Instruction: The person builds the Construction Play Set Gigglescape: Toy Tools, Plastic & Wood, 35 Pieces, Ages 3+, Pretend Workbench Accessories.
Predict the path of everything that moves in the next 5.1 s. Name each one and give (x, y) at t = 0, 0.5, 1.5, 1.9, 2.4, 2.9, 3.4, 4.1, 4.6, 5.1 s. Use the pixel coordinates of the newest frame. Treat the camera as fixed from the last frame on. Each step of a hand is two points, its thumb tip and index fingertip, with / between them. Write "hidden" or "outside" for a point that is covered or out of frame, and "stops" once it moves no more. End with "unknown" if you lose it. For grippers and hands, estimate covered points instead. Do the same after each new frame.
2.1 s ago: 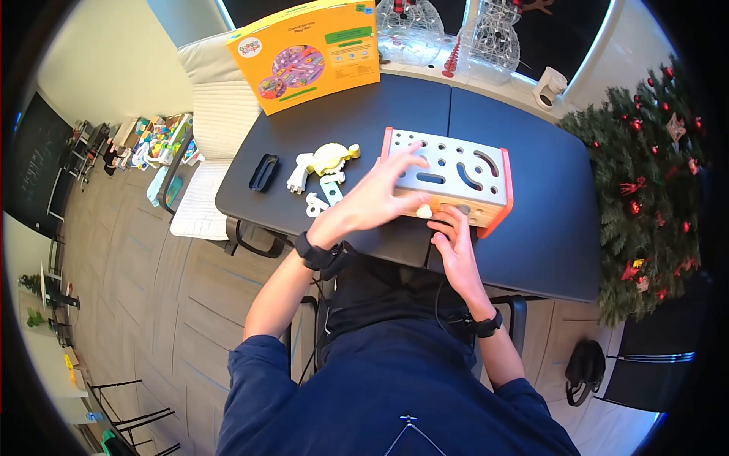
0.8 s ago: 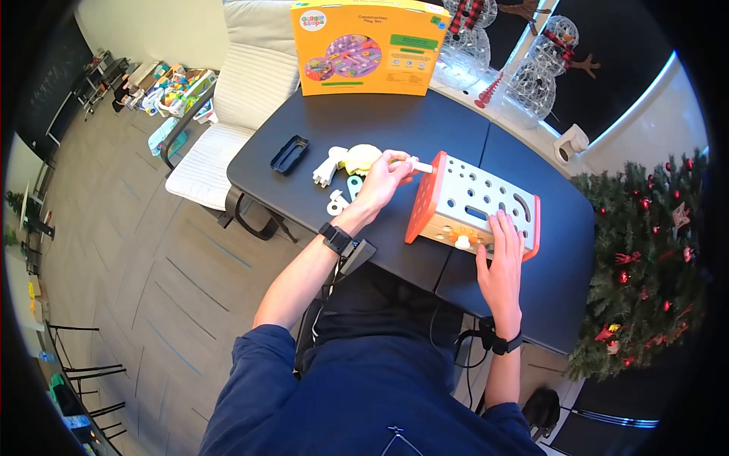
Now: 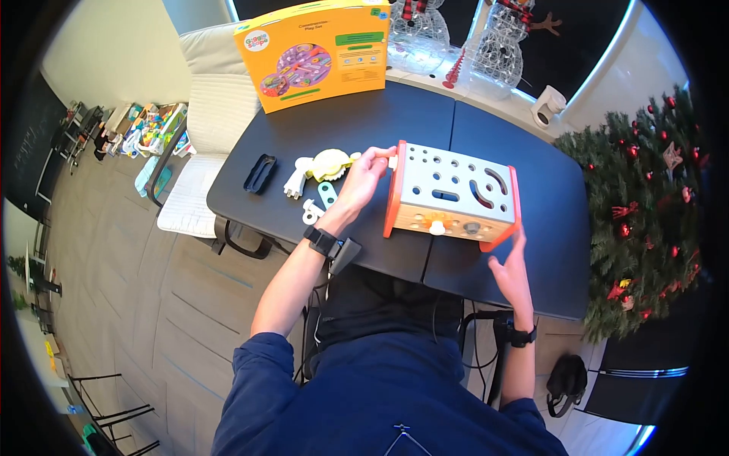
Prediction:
white toy bolt: (393, 162) (387, 158) (381, 212) (381, 212) (381, 212) (381, 212) (379, 211) (371, 210) stops
white toy nut: (309, 218) (309, 218) (310, 218) (310, 218) (392, 250) (413, 225) (401, 214) hidden hidden hidden
left hand: (384, 159)/(395, 151) (380, 149)/(396, 151) (328, 223)/(308, 224) (314, 221)/(298, 217) (397, 256)/(389, 240) (387, 243)/(385, 222) (371, 201)/(367, 222) (364, 211)/(368, 209) (362, 204)/(365, 203) (365, 210)/(367, 210)
right hand: (492, 254)/(517, 223) (504, 234)/(501, 235) (506, 190)/(504, 181) (507, 185)/(506, 179) (400, 248)/(404, 240) (417, 226)/(421, 224) (406, 212)/(409, 210) (392, 210)/(394, 209) stops

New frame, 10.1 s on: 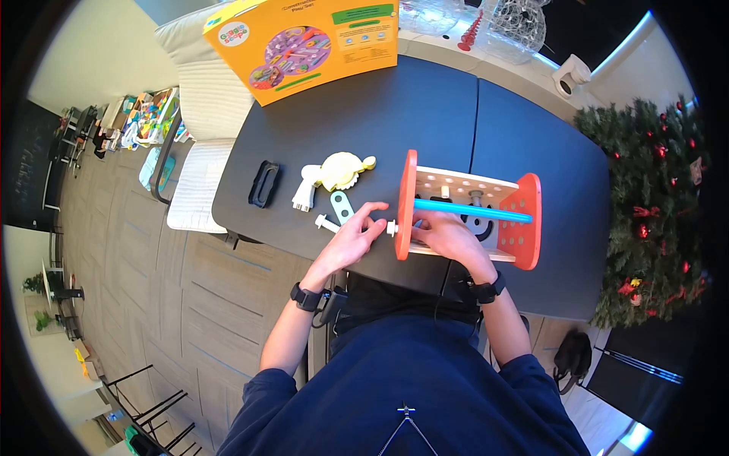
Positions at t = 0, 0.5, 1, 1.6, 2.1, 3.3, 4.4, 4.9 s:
wooden toy workbench with red ends: (467, 213) (467, 213) (468, 213) (467, 213) (467, 214) (467, 213) (477, 206) (485, 183)
left hand: (383, 217)/(388, 219) (387, 222)/(389, 228) (386, 219)/(388, 227) (387, 217)/(389, 227) (387, 221)/(388, 226) (391, 234)/(389, 222) (396, 185)/(406, 186) (409, 200)/(399, 162)
right hand: (409, 230)/(412, 227) (409, 230)/(412, 226) (409, 230)/(412, 227) (409, 230)/(412, 227) (410, 230)/(412, 226) (409, 227)/(408, 224) (558, 199)/(536, 190) (558, 214)/(551, 190)

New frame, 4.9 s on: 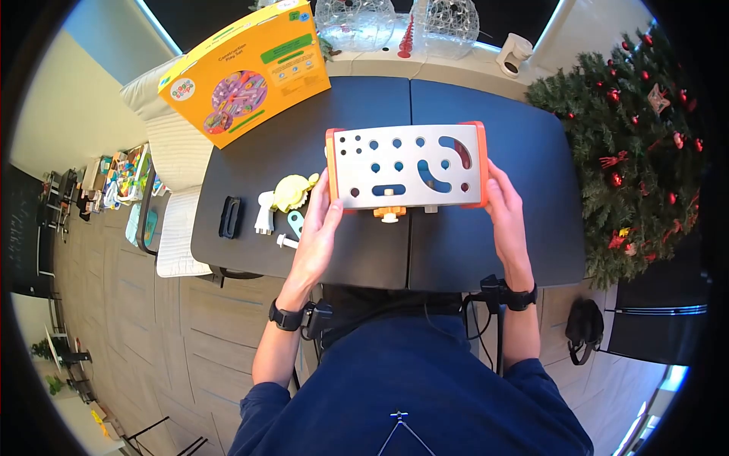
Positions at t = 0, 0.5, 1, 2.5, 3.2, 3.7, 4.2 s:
wooden toy workbench with red ends: (407, 169) (398, 187) stops
white toy bolt: (287, 242) (287, 242) (287, 242) hidden (455, 189) stops
left hand: (338, 200)/(328, 171) (329, 204)/(326, 176) (281, 245)/(278, 229) (447, 196)/(445, 185) (450, 201)/(448, 180) (448, 202)/(449, 162) (455, 195)/(453, 154)
right hand: (491, 178)/(480, 159) (470, 192)/(466, 176) (479, 198)/(476, 179) (473, 187)/(467, 180) (466, 192)/(461, 182) (470, 194)/(456, 187) (460, 186)/(461, 174)

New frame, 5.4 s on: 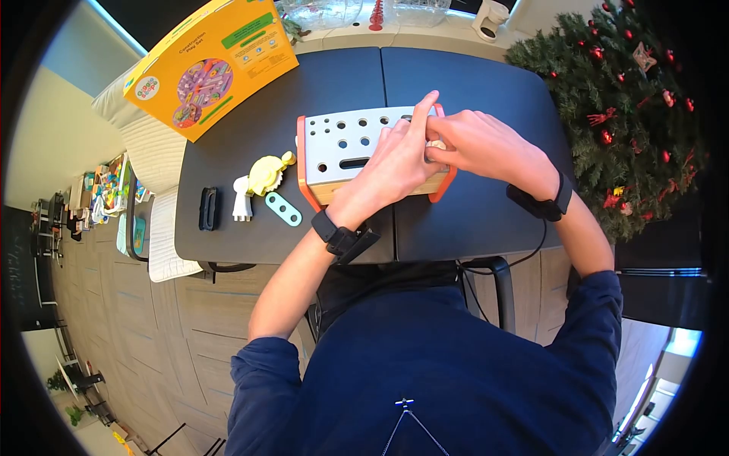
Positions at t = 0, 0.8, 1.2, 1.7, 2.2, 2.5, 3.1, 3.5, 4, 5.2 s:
left hand: (437, 161)/(434, 91) (439, 165)/(431, 91) (425, 161)/(426, 98) (433, 165)/(428, 102) (429, 161)/(429, 97) (423, 164)/(422, 98) (424, 166)/(421, 95) (438, 170)/(426, 97) (428, 163)/(426, 96) (439, 175)/(423, 97)
right hand: (437, 149)/(446, 142) (432, 151)/(448, 140) (434, 161)/(434, 149) (437, 147)/(444, 137) (428, 144)/(450, 144) (435, 148)/(438, 145) (428, 158)/(429, 148) (442, 158)/(455, 151) (438, 150)/(444, 145) (437, 155)/(445, 154)

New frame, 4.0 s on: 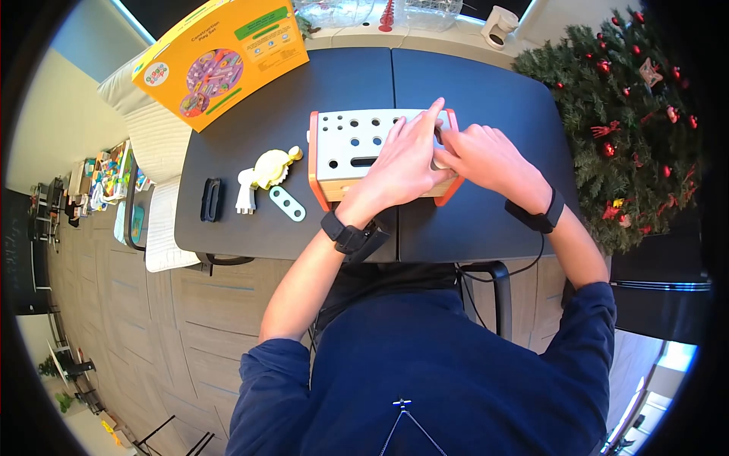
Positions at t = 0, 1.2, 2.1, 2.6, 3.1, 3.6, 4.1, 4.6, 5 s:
yellow toy circular saw with white mount: (268, 170) (268, 170) (265, 166) (267, 156) (313, 96) (329, 114) (326, 128) stops
left hand: (437, 165)/(438, 99) (446, 177)/(435, 100) (278, 189)/(283, 177) (258, 177)/(250, 162) (313, 105)/(306, 78) (332, 114)/(329, 79) (335, 125)/(325, 86) (290, 154)/(294, 113) (276, 216)/(281, 198)
right hand: (446, 152)/(453, 148) (444, 158)/(453, 157) (425, 151)/(453, 157) (422, 146)/(457, 158) (411, 122)/(438, 132) (363, 111)/(358, 95) (357, 108)/(334, 82) (369, 124)/(344, 85) (382, 144)/(370, 129)

